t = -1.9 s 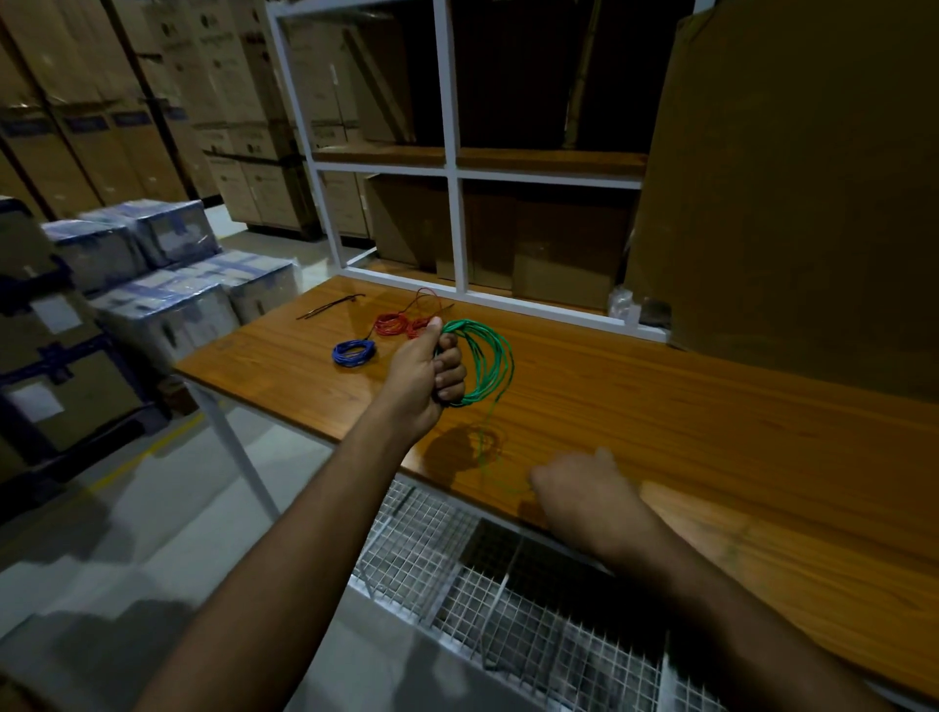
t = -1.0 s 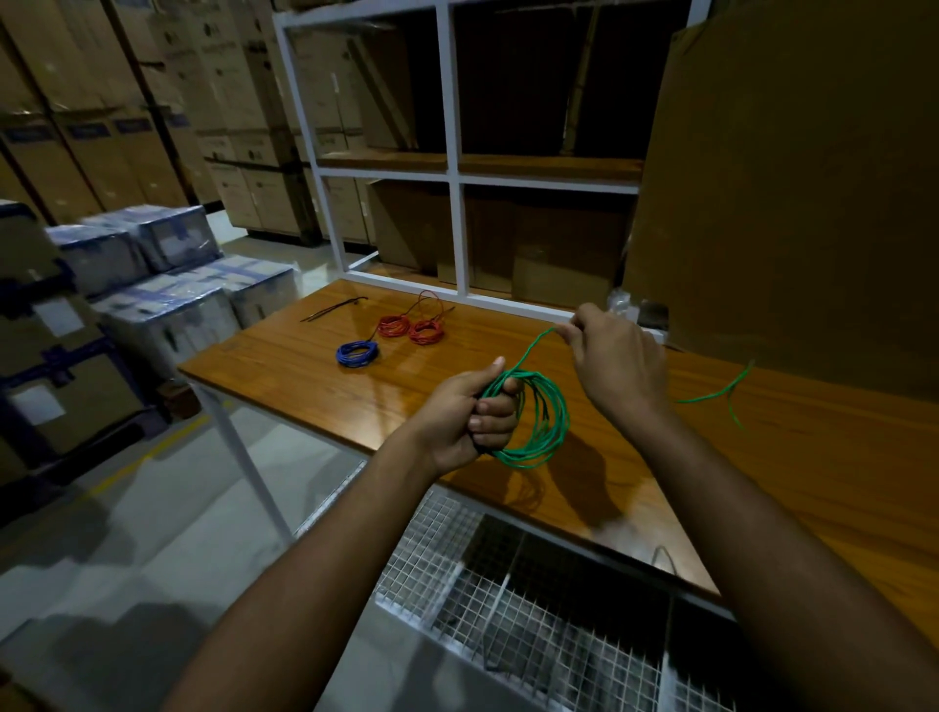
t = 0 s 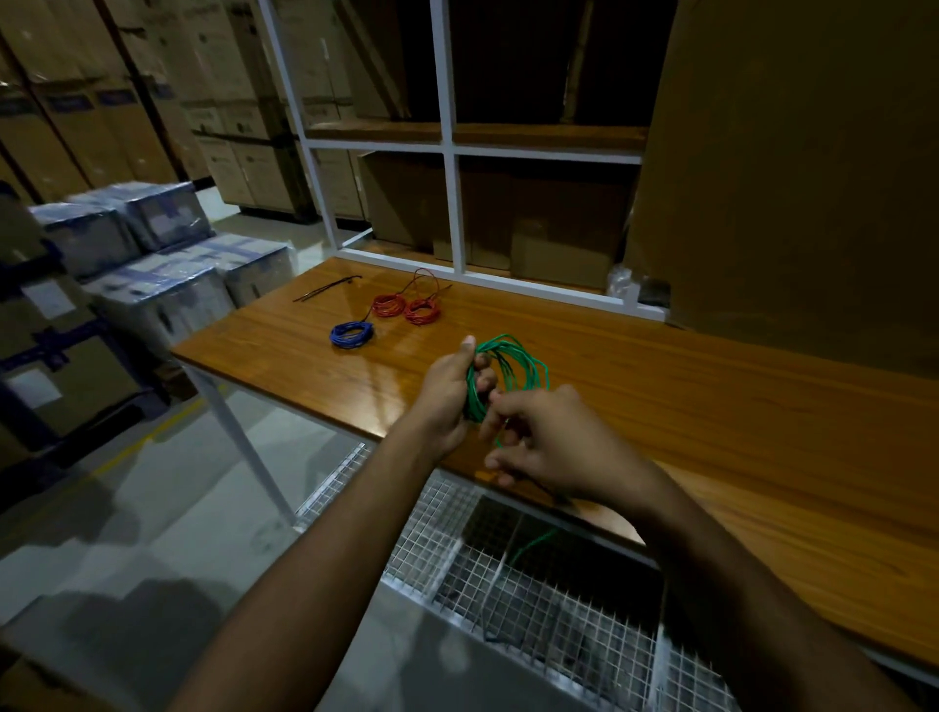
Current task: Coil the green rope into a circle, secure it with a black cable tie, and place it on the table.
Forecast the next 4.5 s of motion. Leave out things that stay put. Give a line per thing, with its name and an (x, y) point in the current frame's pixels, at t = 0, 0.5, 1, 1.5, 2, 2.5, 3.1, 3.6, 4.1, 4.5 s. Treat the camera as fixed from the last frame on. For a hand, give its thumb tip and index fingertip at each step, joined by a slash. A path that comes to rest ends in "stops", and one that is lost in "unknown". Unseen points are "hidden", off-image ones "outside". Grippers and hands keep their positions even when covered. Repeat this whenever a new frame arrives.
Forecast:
green rope: (508, 370) (516, 395) (541, 409) (516, 404) (503, 366) (512, 375) (520, 382) (562, 438) (568, 449) (590, 444)
left hand: (471, 339)/(482, 367) (486, 348)/(500, 378) (515, 358)/(524, 385) (495, 353)/(495, 377) (464, 330)/(473, 349) (463, 346)/(480, 361) (473, 368)/(495, 385) (524, 370)/(547, 400) (548, 371)/(564, 406) (589, 362)/(588, 395)
right hand: (487, 455)/(484, 443) (521, 394)/(516, 389) (553, 337)/(545, 332) (551, 379)/(543, 377) (537, 411)/(532, 405) (526, 426)/(528, 421) (507, 429)/(532, 416) (548, 374)/(542, 373) (565, 407)/(545, 370) (603, 377)/(593, 399)

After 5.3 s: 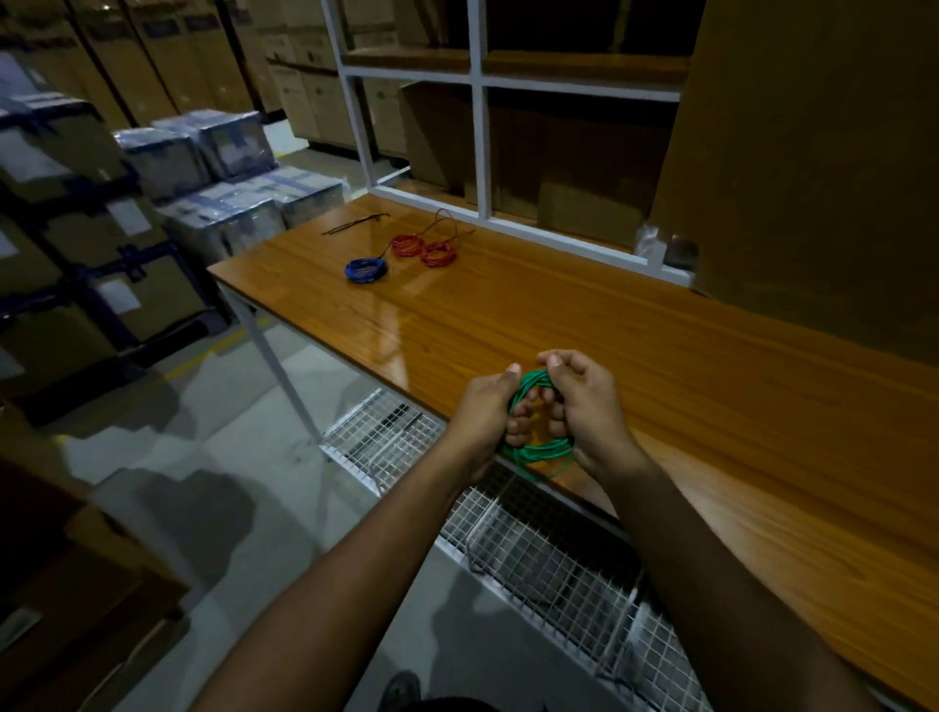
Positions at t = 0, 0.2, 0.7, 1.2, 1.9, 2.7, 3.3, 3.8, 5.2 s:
green rope: (537, 418) (504, 438) (428, 389) (350, 358) (338, 310) (302, 260) (272, 247) (265, 246) (230, 245)
black cable tie: (354, 222) (354, 222) (354, 222) (354, 222) (354, 222) (354, 222) (354, 222) (350, 225) (267, 233)
left hand: (518, 366)/(534, 398) (482, 378)/(492, 402) (408, 343)/(412, 365) (336, 313)/(337, 332) (323, 264)/(332, 289) (291, 240)/(300, 248) (260, 232)/(254, 235) (249, 230)/(251, 234) (210, 227)/(204, 230)
right hand: (551, 358)/(537, 365) (505, 376)/(503, 387) (424, 326)/(431, 329) (379, 322)/(363, 320) (344, 267)/(337, 288) (309, 225)/(310, 250) (307, 228)/(311, 230) (326, 258)/(328, 250) (274, 191)/(272, 199)

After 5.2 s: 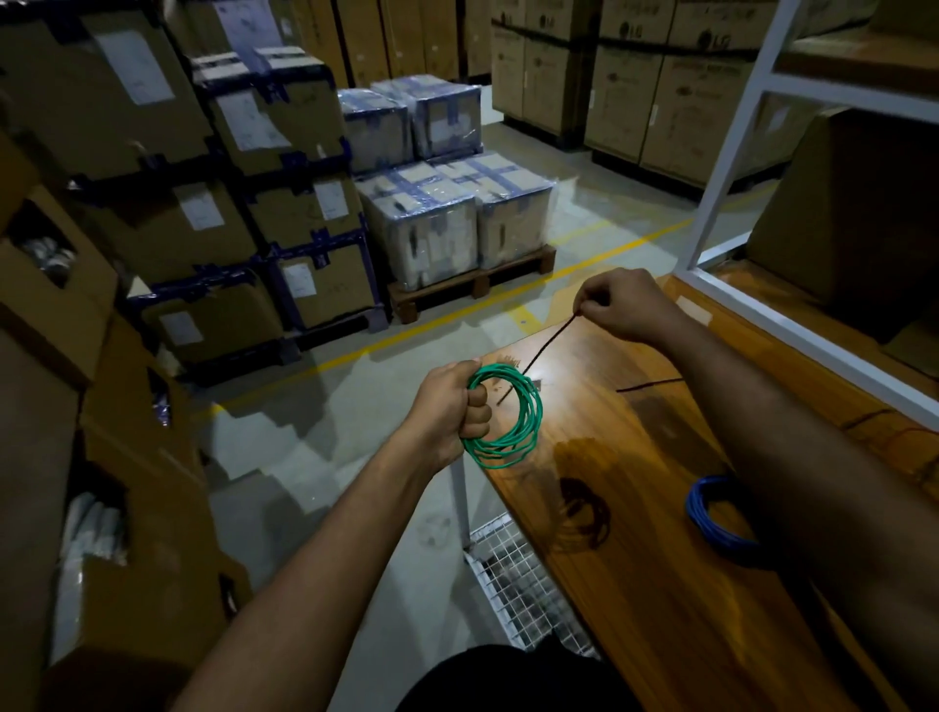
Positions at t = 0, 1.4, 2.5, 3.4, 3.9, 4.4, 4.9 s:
green rope: (505, 415) outside outside outside outside outside outside
black cable tie: (538, 354) (619, 555) (634, 672) outside outside outside outside
left hand: (475, 366)/(471, 382) (618, 635)/(629, 679) (615, 700)/outside outside outside outside outside
right hand: (588, 303)/(578, 314) (667, 604)/(622, 590) outside outside outside outside outside

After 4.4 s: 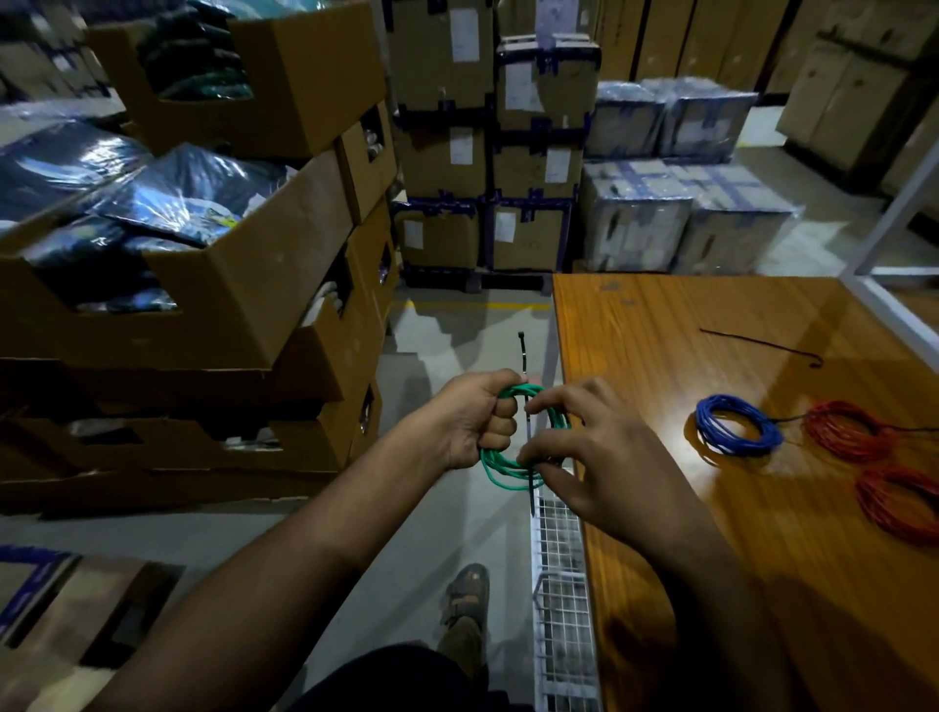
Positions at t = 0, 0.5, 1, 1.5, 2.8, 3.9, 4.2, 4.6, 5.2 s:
green rope: (516, 437) (508, 430) (516, 438) (542, 460) (542, 464) (561, 508) (560, 504) (545, 493) (551, 453)
black cable tie: (527, 404) (519, 404) (516, 404) (545, 421) (547, 415) (565, 437) (558, 431) (548, 419) (568, 326)
left hand: (522, 381)/(526, 390) (509, 377)/(499, 390) (518, 372)/(537, 381) (542, 390)/(558, 401) (548, 388)/(562, 407) (569, 434)/(588, 448) (554, 429)/(569, 446) (542, 418)/(555, 432) (529, 377)/(540, 390)
right hand: (533, 469)/(523, 458) (528, 479)/(512, 456) (520, 447)/(510, 431) (580, 392)/(576, 383) (577, 393)/(581, 393) (580, 413)/(582, 432) (572, 395)/(562, 446) (575, 364)/(561, 407) (553, 333)/(551, 350)

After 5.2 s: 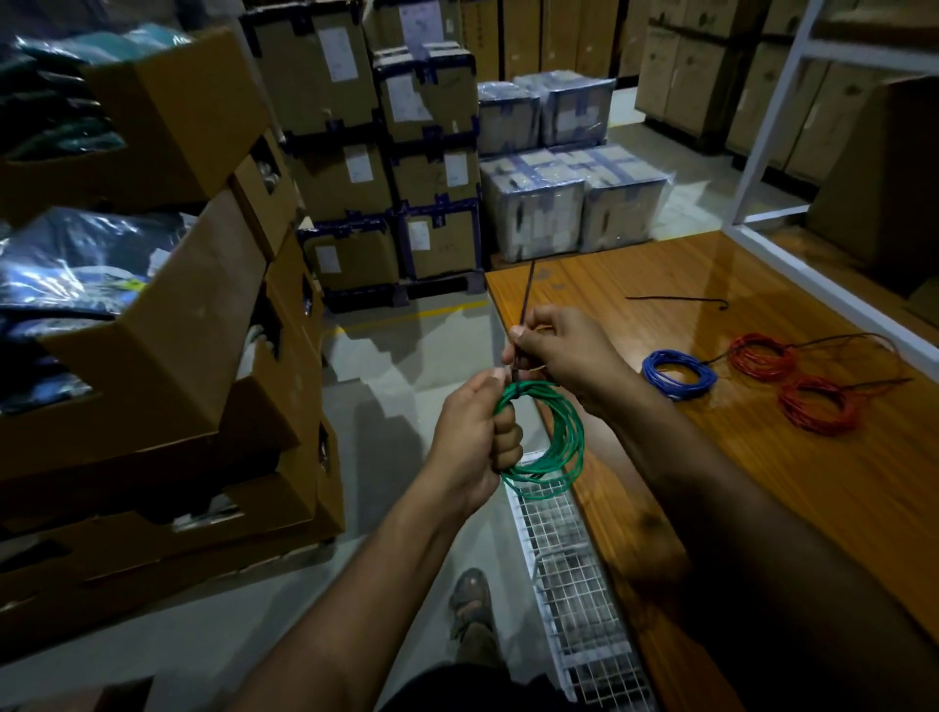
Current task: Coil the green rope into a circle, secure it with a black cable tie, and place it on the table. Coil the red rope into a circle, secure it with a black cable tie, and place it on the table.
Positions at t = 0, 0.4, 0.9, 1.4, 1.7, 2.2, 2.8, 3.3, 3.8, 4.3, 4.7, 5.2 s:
green rope: (540, 439) (541, 398) (552, 383) (595, 414) (632, 419) (717, 425) (711, 423) (730, 431) stops
black cable tie: (522, 320) (532, 280) (550, 248) (583, 285) (636, 326) (776, 386) (777, 407) (799, 409) (799, 409) hidden hidden hidden
left hand: (503, 375)/(517, 384) (503, 334)/(506, 355) (522, 312)/(537, 327) (573, 350)/(584, 366) (606, 334)/(628, 361) (684, 348)/(695, 368) (686, 409)/(690, 407) (676, 414)/(683, 420) (762, 573)/(783, 506) outside unknown
right hand: (515, 329)/(518, 345) (528, 269)/(537, 280) (545, 258)/(558, 270) (581, 291)/(592, 299) (666, 323)/(648, 337) (762, 406)/(747, 404) (751, 431)/(762, 423) (788, 460)/(807, 446) (879, 621)/(926, 588) unknown

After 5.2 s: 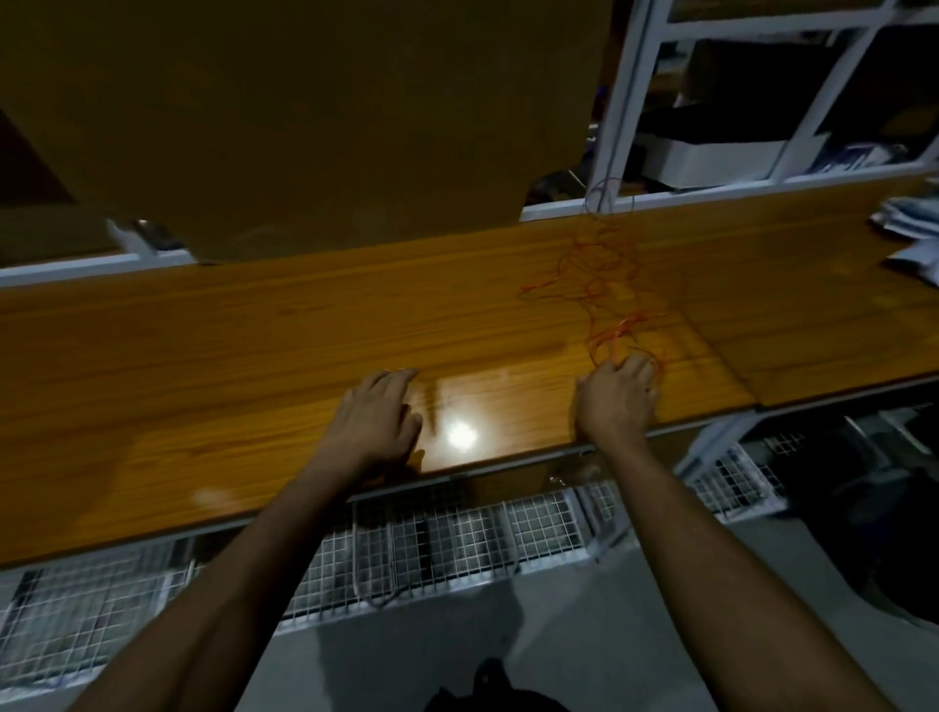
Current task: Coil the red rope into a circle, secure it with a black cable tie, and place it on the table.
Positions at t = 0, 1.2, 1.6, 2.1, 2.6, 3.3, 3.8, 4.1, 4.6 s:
red rope: (605, 294) outside outside outside outside outside outside outside outside
left hand: (419, 411)/(412, 363) outside outside outside outside outside outside outside outside
right hand: (585, 379)/(617, 365) (14, 493)/(3, 465) outside outside outside outside outside outside outside

